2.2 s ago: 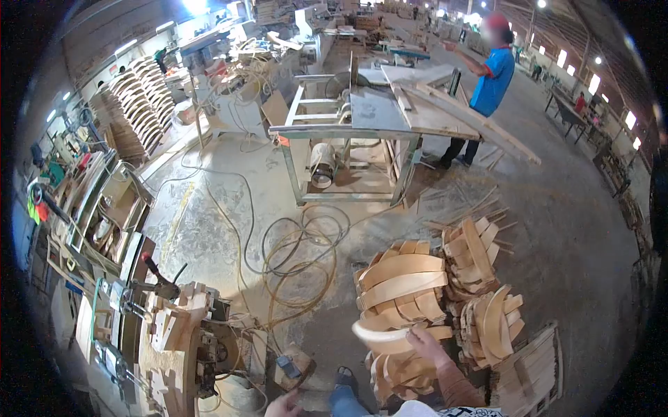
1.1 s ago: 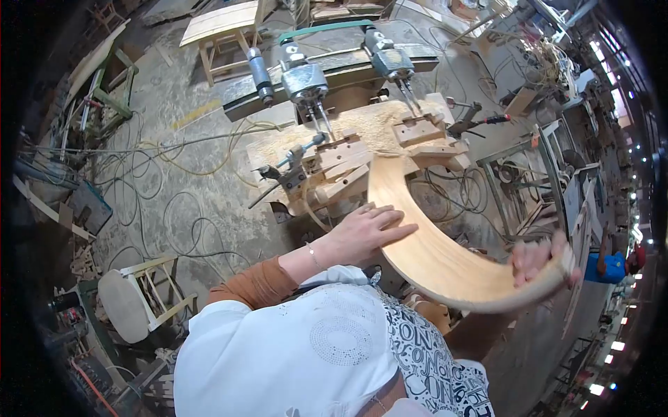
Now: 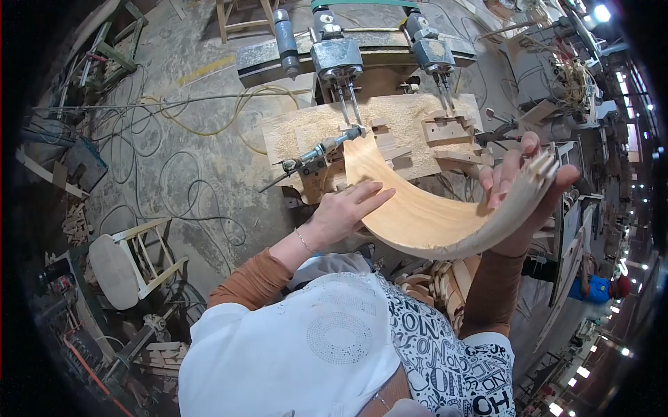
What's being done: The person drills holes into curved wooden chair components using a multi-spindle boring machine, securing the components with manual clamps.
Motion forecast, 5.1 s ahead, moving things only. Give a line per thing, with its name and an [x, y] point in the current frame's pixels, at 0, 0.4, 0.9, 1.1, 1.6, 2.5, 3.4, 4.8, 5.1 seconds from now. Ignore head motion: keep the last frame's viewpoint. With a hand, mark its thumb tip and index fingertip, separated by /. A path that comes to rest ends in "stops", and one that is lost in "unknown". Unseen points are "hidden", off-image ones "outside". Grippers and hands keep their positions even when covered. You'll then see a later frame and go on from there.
curved wooden chair backrest: [438, 227] [437, 228] [436, 229] [430, 229] [430, 234] [435, 233] [424, 195] [414, 167] [416, 158]
toggle clamp with black handle: [317, 156] [317, 156] [331, 165] [330, 167] [328, 171] [322, 161] [322, 158] stops
left hand: [362, 213]/[392, 190] [353, 222]/[374, 198] [306, 177]/[315, 156] [298, 173]/[307, 158] [270, 175]/[279, 161] [288, 181]/[306, 158] [293, 179]/[303, 157] [299, 165]/[309, 145] [298, 163]/[307, 143]
right hand: [574, 171]/[518, 136] [389, 166]/[389, 151] [375, 177]/[384, 152] [370, 177]/[382, 152] [372, 175]/[380, 154] [377, 173]/[376, 152] [516, 156]/[528, 123] [523, 200]/[528, 194] [524, 186]/[526, 184]

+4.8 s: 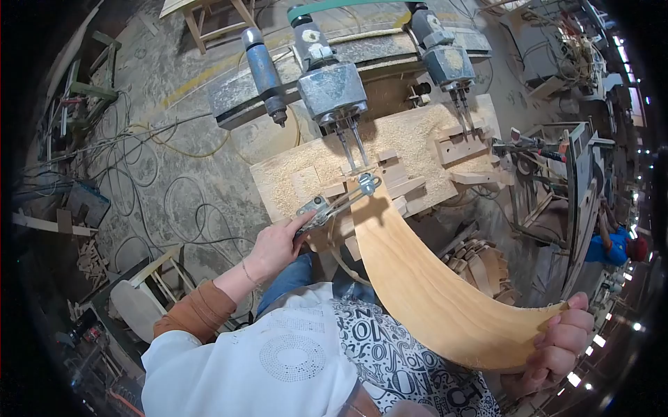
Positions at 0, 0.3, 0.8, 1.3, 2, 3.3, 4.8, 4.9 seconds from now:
curved wooden chair backrest: [433, 304] [436, 301] [435, 299] [419, 321] [416, 287] [555, 332] [550, 257] [560, 249]
toggle clamp with black handle: [326, 207] [324, 203] [321, 197] [320, 201] [313, 208] [320, 233] stops
left hand: [306, 237]/[312, 213] [304, 234]/[310, 209] [300, 228]/[308, 203] [297, 228]/[305, 205] [295, 230]/[301, 208] [445, 327]/[454, 306] [477, 237]/[489, 204] [487, 238]/[506, 204]
right hand: [522, 371]/[533, 355] [526, 367]/[534, 351] [537, 351]/[540, 341] [535, 363]/[542, 338] [573, 337]/[575, 311] unknown

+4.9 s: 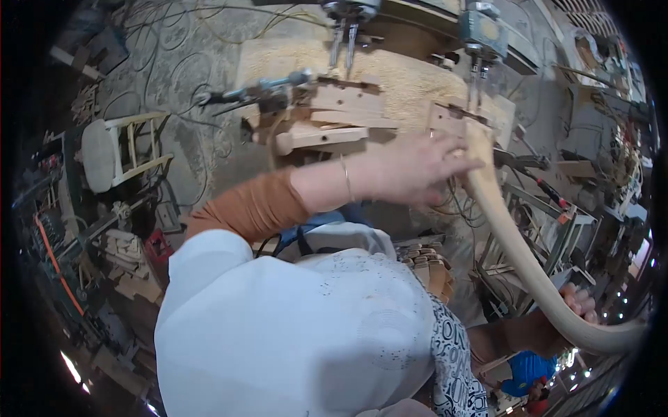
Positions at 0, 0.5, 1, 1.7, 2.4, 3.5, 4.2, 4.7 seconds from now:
curved wooden chair backrest: [527, 266] [531, 259] [528, 236] [505, 244] [500, 235] [484, 238] [486, 213] [457, 229]
toggle clamp with red-tipped handle: [527, 169] [527, 169] [527, 169] [527, 169] [527, 169] [508, 150] [506, 150] [506, 155]
left hand: [438, 199]/[480, 166] [471, 199]/[500, 192] [471, 191]/[497, 184] [471, 184]/[498, 182] [474, 184]/[498, 185] [472, 189]/[493, 187] [475, 188]/[492, 186] [484, 191]/[493, 183]
right hand: [575, 337]/[582, 320] [570, 297]/[567, 284] [572, 281]/[568, 267] [528, 292]/[521, 281] [534, 298]/[522, 294] [523, 186]/[525, 170] [518, 177]/[518, 161] [518, 179]/[522, 157]

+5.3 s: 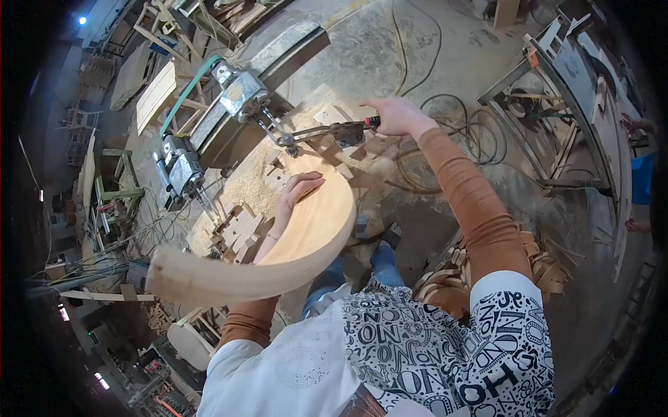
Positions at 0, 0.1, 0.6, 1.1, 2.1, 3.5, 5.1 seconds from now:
curved wooden chair backrest: [308, 245] [314, 239] [258, 233] [260, 223] [259, 233] [274, 240] [346, 239]
toggle clamp with red-tipped handle: [339, 130] [334, 131] [321, 135] stops
left hand: [320, 200]/[322, 183] [313, 197]/[320, 185] [307, 200]/[310, 182] [308, 201]/[316, 183] [304, 202]/[312, 183] [312, 204]/[317, 188] [306, 205]/[315, 186]
right hand: [378, 130]/[363, 110] [369, 125]/[355, 103] [145, 294]/[140, 245] [169, 284]/[168, 257] [157, 289]/[169, 270] [173, 286]/[181, 264] [334, 118]/[321, 92]

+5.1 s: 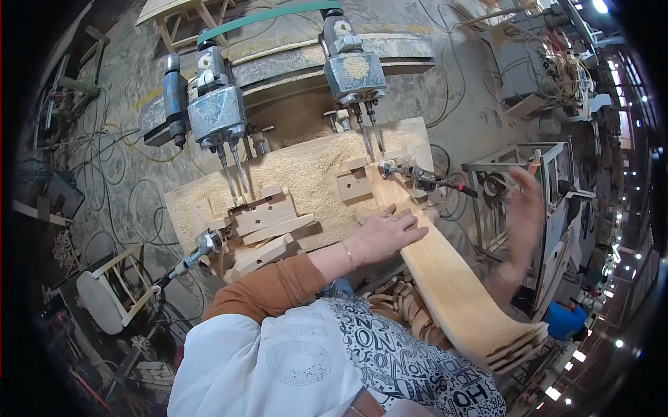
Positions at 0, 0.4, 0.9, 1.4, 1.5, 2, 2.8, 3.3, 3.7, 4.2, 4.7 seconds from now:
curved wooden chair backrest: [451, 287] [448, 285] [450, 284] [466, 290] [463, 277] [454, 270] [443, 282] [448, 285] [434, 260] [426, 247] [439, 269]
toggle clamp with red-tipped handle: [426, 179] [423, 179] [441, 181] [441, 181] [441, 181] [441, 181] [441, 181] [441, 181] [441, 181] [432, 180] [427, 180]
left hand: [403, 240]/[424, 230] [405, 239]/[425, 228] [406, 245]/[428, 233] [413, 258]/[438, 244] [412, 250]/[438, 237] [410, 243]/[437, 233] [404, 238]/[429, 235] [403, 244]/[428, 237] [400, 235]/[413, 220] stops
right hand: [513, 219]/[517, 197] [465, 196]/[464, 185] [491, 252]/[473, 240] [534, 283]/[486, 293] [534, 274]/[487, 284] [520, 273]/[476, 280] [491, 278]/[463, 290] [486, 284]/[464, 287] [485, 263]/[486, 247] [466, 198]/[468, 189] [456, 196]/[445, 177]

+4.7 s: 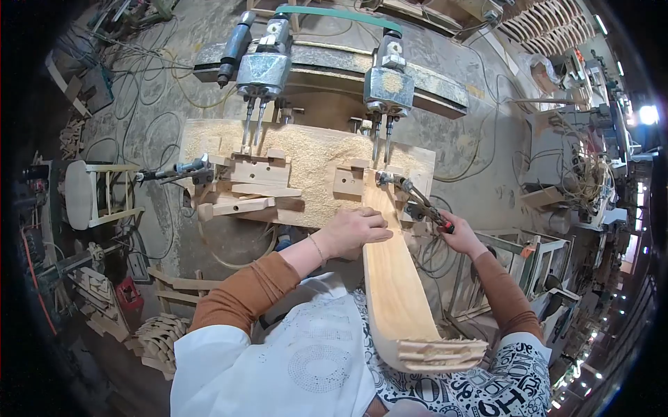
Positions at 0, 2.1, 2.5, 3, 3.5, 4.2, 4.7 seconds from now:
curved wooden chair backrest: [397, 287] [400, 259] [397, 266] [401, 279] [400, 272] [398, 272] [384, 269]
left hand: [371, 238]/[388, 235] [377, 241]/[402, 240] stops
right hand: [440, 231]/[436, 210] [375, 345]/[382, 322] [389, 323]/[388, 287] [373, 341]/[384, 314] [382, 333]/[390, 306] [387, 335]/[387, 302] [391, 332]/[391, 292]

